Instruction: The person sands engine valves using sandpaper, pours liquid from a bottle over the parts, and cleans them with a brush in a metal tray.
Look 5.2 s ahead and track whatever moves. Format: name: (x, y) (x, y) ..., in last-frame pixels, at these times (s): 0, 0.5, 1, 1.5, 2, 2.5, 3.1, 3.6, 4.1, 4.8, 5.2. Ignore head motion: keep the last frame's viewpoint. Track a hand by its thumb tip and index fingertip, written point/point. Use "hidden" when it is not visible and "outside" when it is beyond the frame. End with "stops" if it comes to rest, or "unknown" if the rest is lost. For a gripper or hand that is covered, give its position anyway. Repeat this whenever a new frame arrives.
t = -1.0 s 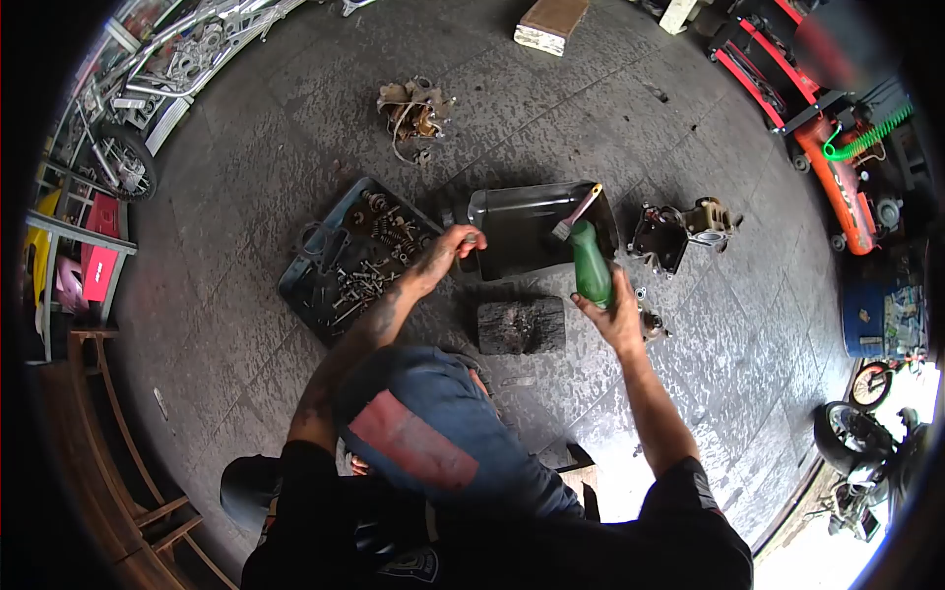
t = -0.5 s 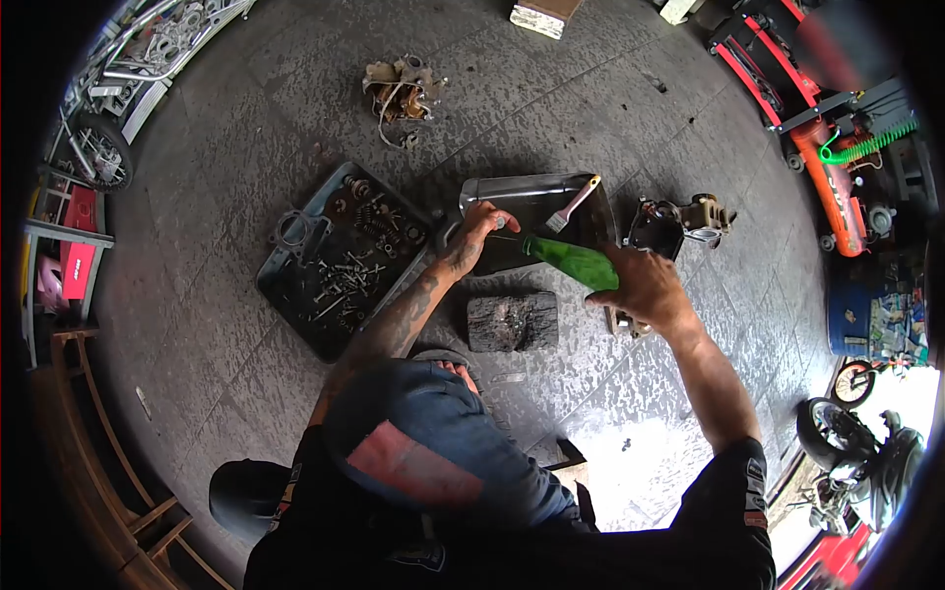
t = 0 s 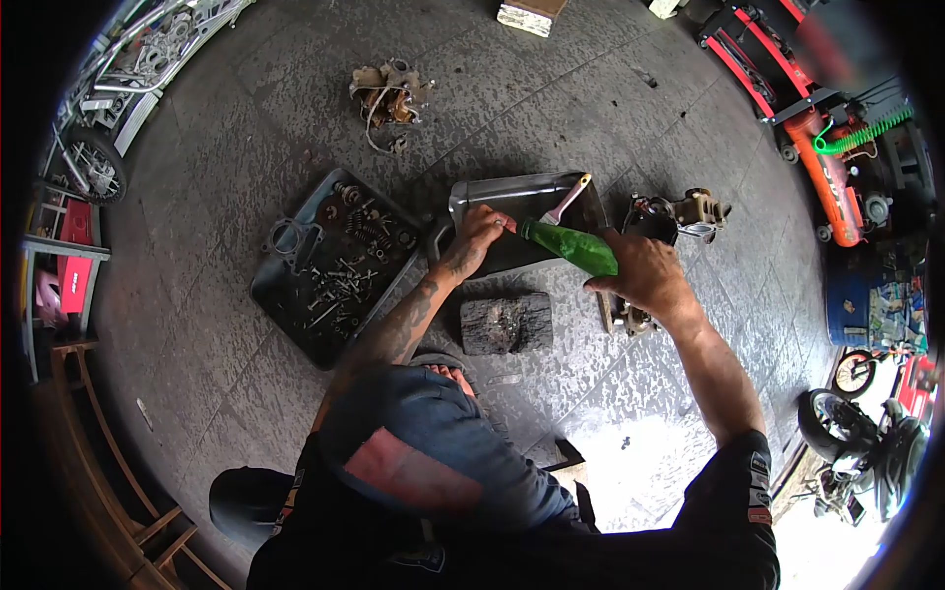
green plastic bottle: (573, 248) (571, 252) (572, 253) (565, 253) (560, 273) (574, 264) (573, 268) (559, 276) (599, 288) (611, 295) (601, 289)
metal engine valve: (508, 226) (505, 226) (512, 226) (505, 226) (524, 234) (525, 233) (523, 231) (530, 232) (512, 207) (278, 272) (272, 281)
left hand: (501, 223)/(511, 229) (494, 207)/(512, 230) (503, 221)/(509, 219) (504, 229)/(508, 226) (519, 236)/(520, 237) (522, 232)/(526, 235) (522, 234)/(526, 229) (529, 235)/(529, 232) (508, 217)/(504, 214) (274, 278)/(271, 274) (268, 278)/(265, 275)
right hand: (595, 287)/(605, 246) (594, 292)/(599, 248) (593, 292)/(600, 242) (587, 293)/(594, 247) (583, 310)/(594, 267) (593, 303)/(609, 265) (587, 307)/(607, 273) (560, 311)/(584, 277) (582, 298)/(621, 284) (594, 296)/(624, 291) (586, 291)/(612, 284)

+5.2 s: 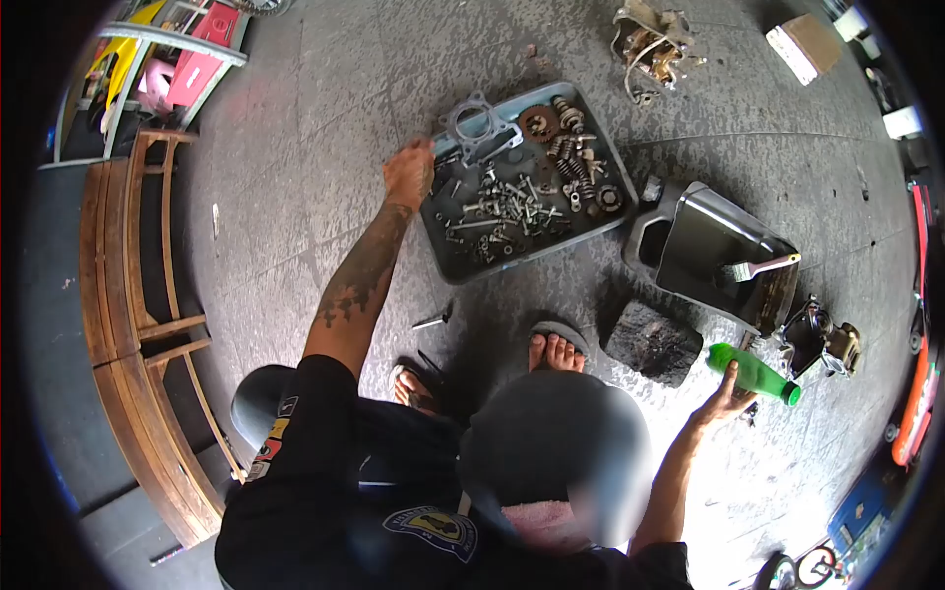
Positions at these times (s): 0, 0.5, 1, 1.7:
metal engine valve: (431, 320) (431, 320) (431, 375) outside
left hand: (432, 153)/(429, 148) (426, 317)/(427, 296) (433, 296)/(429, 291) outside
right hand: (738, 363)/(757, 369) (720, 353)/(748, 357) (705, 441)/(734, 441) outside

